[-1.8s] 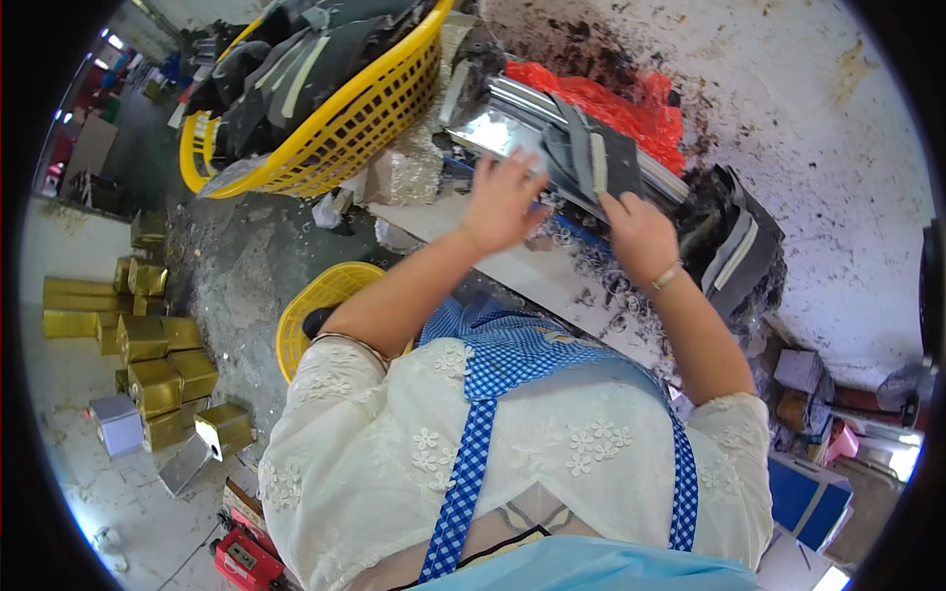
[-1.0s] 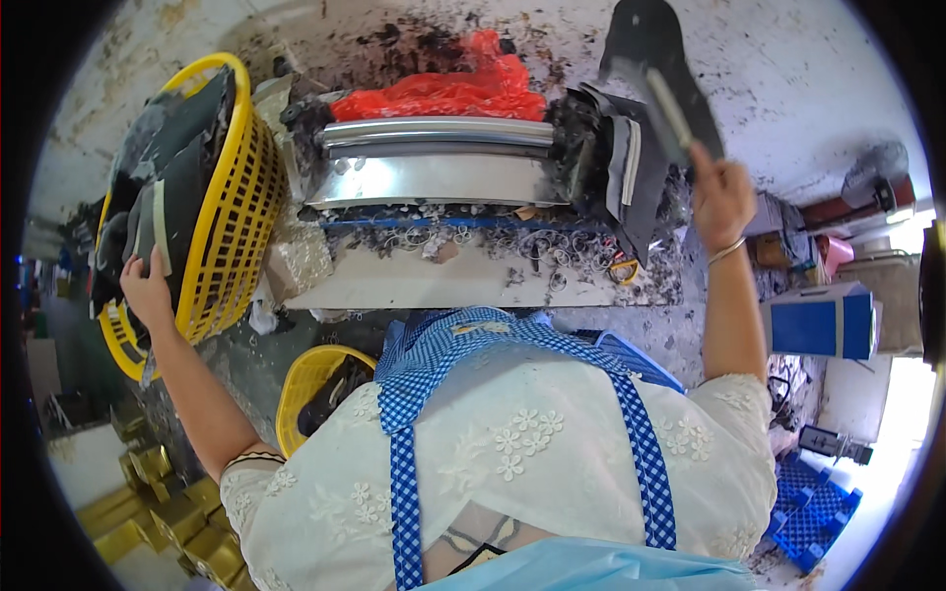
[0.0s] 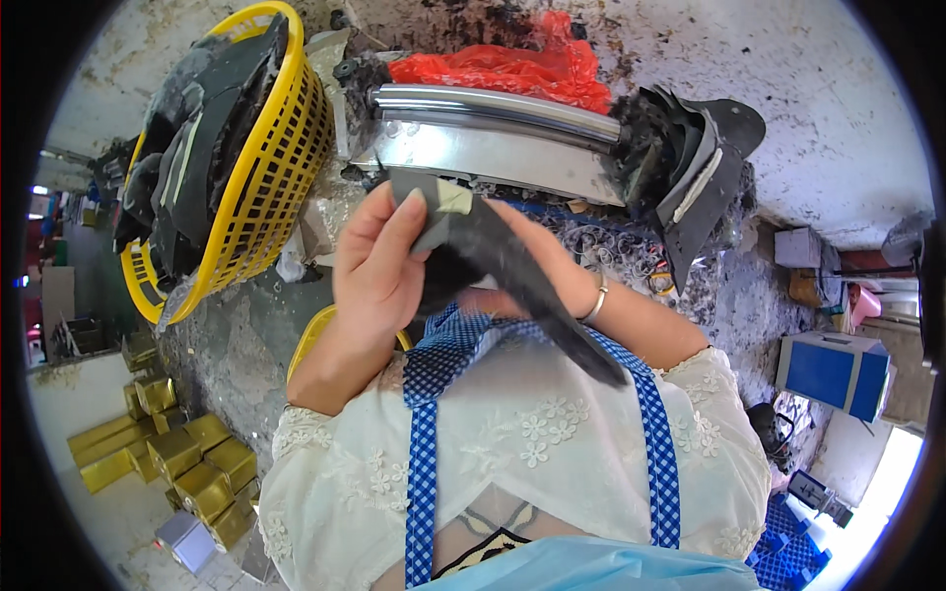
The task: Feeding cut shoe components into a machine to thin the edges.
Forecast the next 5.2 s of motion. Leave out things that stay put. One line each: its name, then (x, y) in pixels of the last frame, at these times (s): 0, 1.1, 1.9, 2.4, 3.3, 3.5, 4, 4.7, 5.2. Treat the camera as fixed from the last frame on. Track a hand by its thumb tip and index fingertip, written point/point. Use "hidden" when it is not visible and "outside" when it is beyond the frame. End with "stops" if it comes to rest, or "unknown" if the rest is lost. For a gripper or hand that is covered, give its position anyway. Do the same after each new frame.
dark fur-lined shoe piece with pale strip: (480, 251) (498, 169) (493, 130) (534, 97) (725, 188) stops
dark fur-lined shoe piece with pale strip: (192, 163) (192, 163) (192, 163) (192, 163) (386, 260) (504, 182) (496, 207) (503, 154) (497, 139)
left hand: (408, 213)/(429, 185) (472, 182)/(448, 162) (540, 213)/(525, 172) (189, 192)/(160, 202) (391, 364)/(310, 236) (497, 313)/(460, 136) (475, 223)/(464, 202) (501, 203)/(501, 173) (557, 213)/(539, 167)
right hand: (474, 298)/(459, 214) (480, 90)/(495, 97) (526, 163)/(514, 145) (607, 94)/(584, 81) (600, 274)/(658, 188) (499, 260)/(492, 223) (524, 175)/(507, 184) (489, 86)/(509, 78) (521, 151)/(516, 139)

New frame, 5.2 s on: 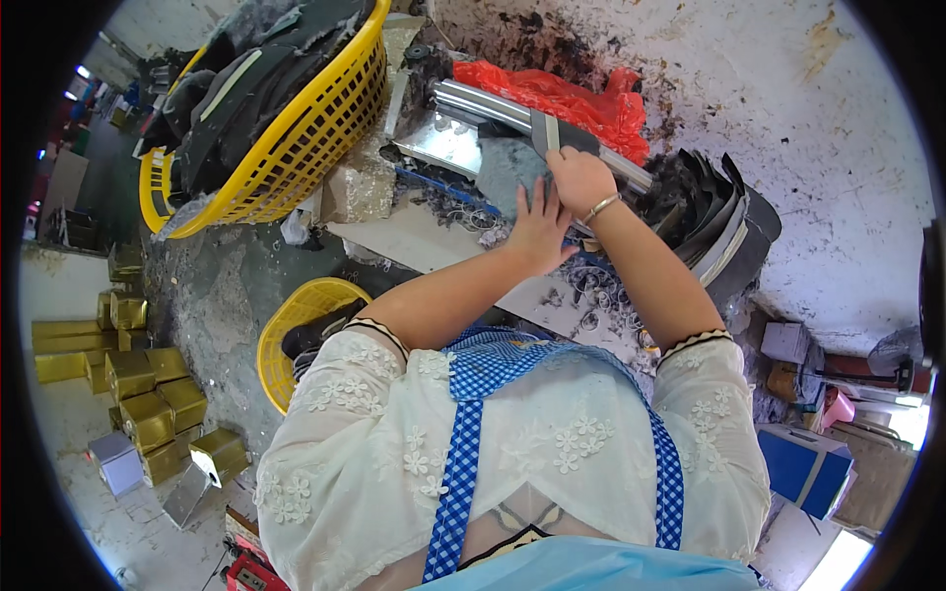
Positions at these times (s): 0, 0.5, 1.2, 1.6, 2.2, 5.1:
dark fur-lined shoe piece with pale strip: (535, 160) (540, 143) (783, 186) (737, 256) stops
dark fur-lined shoe piece with pale strip: (241, 83) (241, 83) (236, 66) (413, 172) (509, 244) hidden
dark fur-lined shoe piece with pale strip: hidden hidden hidden (267, 81) (267, 81) (241, 83)
left hand: (572, 245)/(567, 197) (405, 182)/(400, 154) (179, 112)/(177, 114) (420, 267)/(328, 133) (464, 312)/(480, 280) (256, 108)/(245, 124)
right hand: (556, 176)/(555, 164) (595, 200)/(592, 191) (790, 267)/(793, 255) (548, 290)/(628, 197) (536, 220)/(525, 220) unknown

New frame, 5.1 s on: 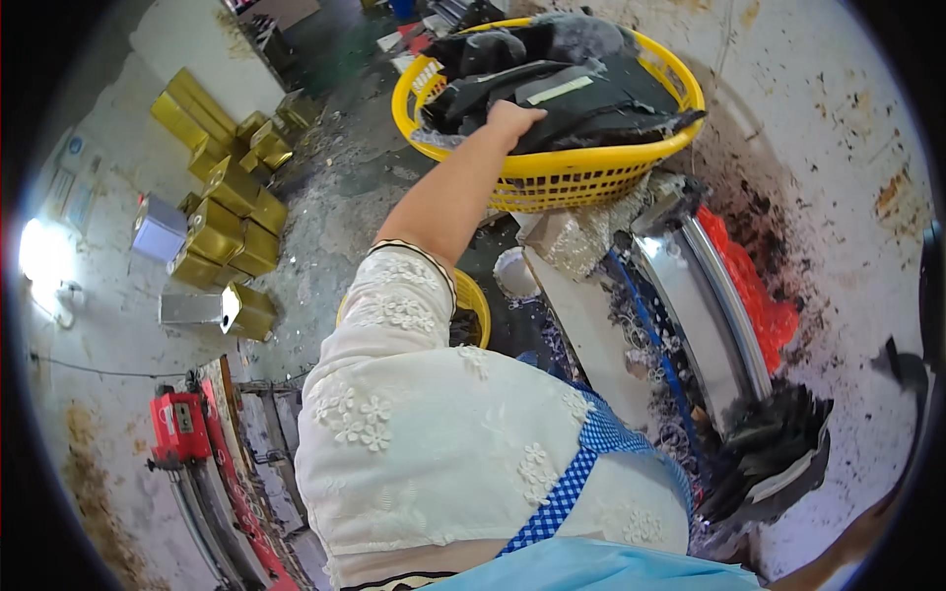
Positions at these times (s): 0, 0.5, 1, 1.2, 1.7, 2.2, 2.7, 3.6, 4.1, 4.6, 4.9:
dark fur-lined shoe piece with pale strip: (569, 95) (640, 93) (699, 351) (657, 365) (687, 342) (693, 329) (719, 317) (893, 401) (796, 481) stops
dark fur-lined shoe piece with pale strip: hidden (554, 118) (554, 118) (554, 118) (554, 118) (554, 118) (554, 118) (539, 105) (688, 311) (651, 378) (664, 362)
left hand: (548, 117)/(525, 118) (706, 161)/(689, 120) (647, 371)/(675, 324) (622, 371)/(634, 357) (642, 344)/(653, 320) (672, 357)/(691, 329) (671, 379)/(692, 349) (509, 96)/(492, 89) (659, 263)/(666, 207) (643, 380)/(658, 364) (659, 356)/(655, 337)

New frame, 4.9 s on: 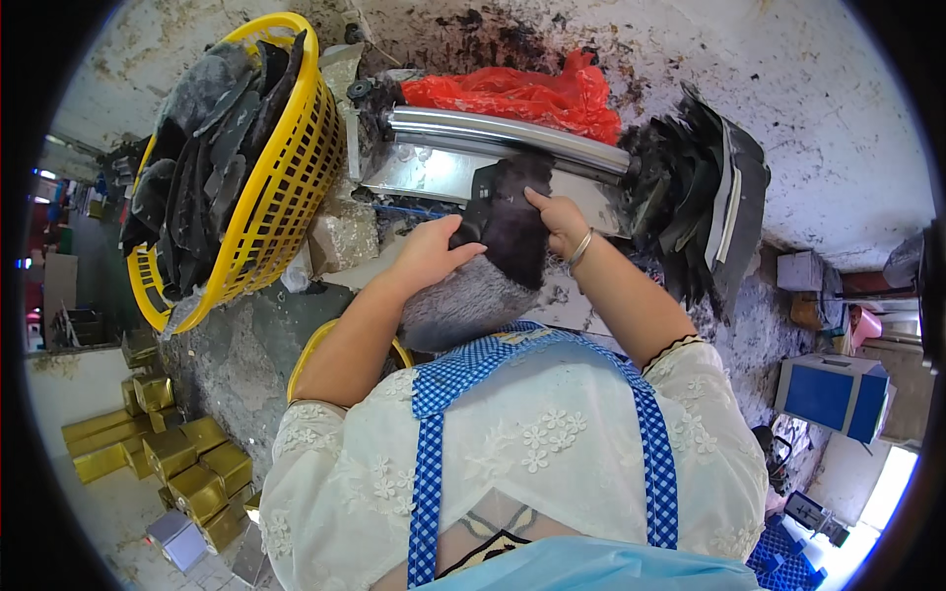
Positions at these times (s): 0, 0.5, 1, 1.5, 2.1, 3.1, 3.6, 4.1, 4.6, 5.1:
dark fur-lined shoe piece with pale strip: (495, 248) (501, 211) (511, 161) (520, 151) (724, 29) (757, 209) stops
dark fur-lined shoe piece with pale strip: hidden hidden hidden hidden (191, 177) (187, 140) (338, 202) (490, 248) (505, 206) (510, 187)
left hand: (480, 254)/(464, 240) (467, 212)/(449, 204) unknown
right hand: (524, 189)/(517, 200) (503, 113)/(520, 111) (529, 163)/(527, 149) (546, 226)/(543, 215) (831, 59)/(837, 44) (681, 264)/(709, 235) (424, 287)/(409, 246) (519, 206)/(503, 212) (491, 107)/(507, 109) (514, 146)/(517, 136)

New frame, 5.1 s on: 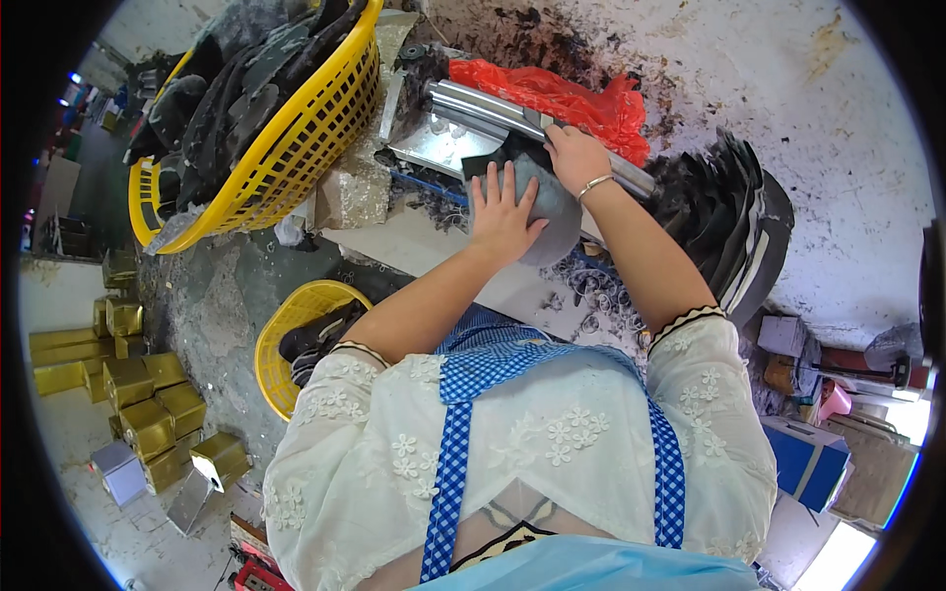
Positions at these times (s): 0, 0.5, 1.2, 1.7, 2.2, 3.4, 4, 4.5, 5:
dark fur-lined shoe piece with pale strip: (532, 185) (545, 155) (756, 70) (751, 243) stops
dark fur-lined shoe piece with pale strip: hidden hidden hidden (199, 107) (237, 67) (442, 261) (490, 243) (516, 196) (509, 176)
left hand: (542, 222)/(533, 179) (556, 256)/(560, 213) (202, 109)/(199, 114) (168, 123)/(171, 136) (216, 77)/(213, 79) (422, 266)/(395, 241) (448, 264)/(440, 248) (477, 224)/(470, 198) (517, 213)/(512, 175)
right hand: (546, 146)/(551, 137) (561, 210)/(554, 187) (870, 131)/(880, 124) (718, 315)/(746, 298) (595, 275)/(645, 229) (459, 271)/(479, 247) (524, 204)/(508, 209) (544, 112)/(556, 107) (536, 127)/(545, 120)

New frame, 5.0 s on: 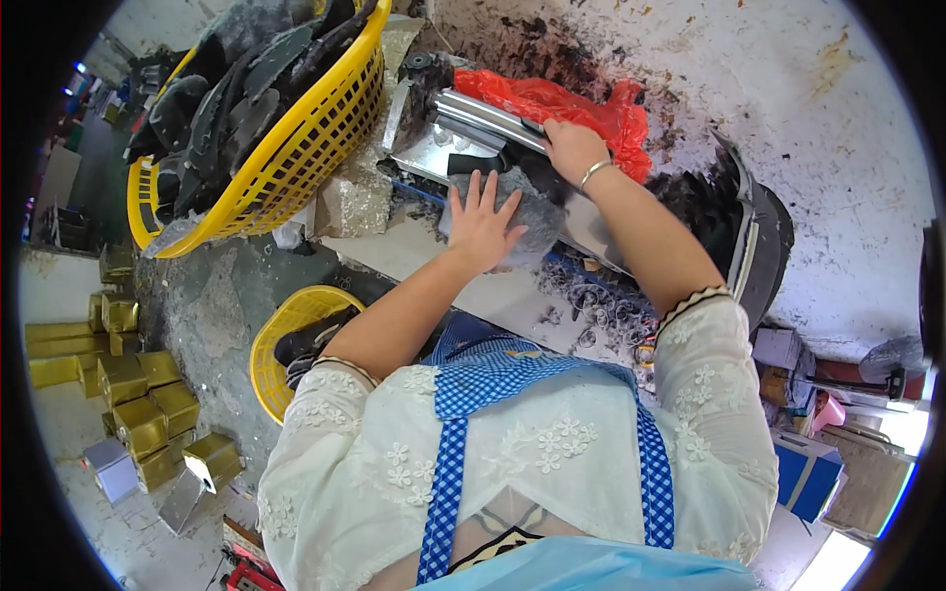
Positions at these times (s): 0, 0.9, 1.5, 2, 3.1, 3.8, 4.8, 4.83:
dark fur-lined shoe piece with pale strip: (514, 189) (552, 168) (854, 170) (755, 289) stops
dark fur-lined shoe piece with pale strip: hidden hidden hidden (232, 41) (521, 229) (528, 213) (614, 150) (637, 135)
left hand: (521, 228)/(519, 190) (531, 249)/(537, 221) (206, 113)/(209, 121) (198, 63)/(196, 56) (495, 230)/(483, 210) (517, 207)/(514, 178) (362, 139)/(352, 123) (320, 116)/(307, 103)
right hand: (545, 141)/(553, 134) (613, 232)/(603, 212) (860, 278)/(868, 252) (677, 326)/(742, 300) (574, 171)/(592, 163) (559, 158)/(565, 150) (699, 168)/(686, 145) (726, 129)/(716, 113)

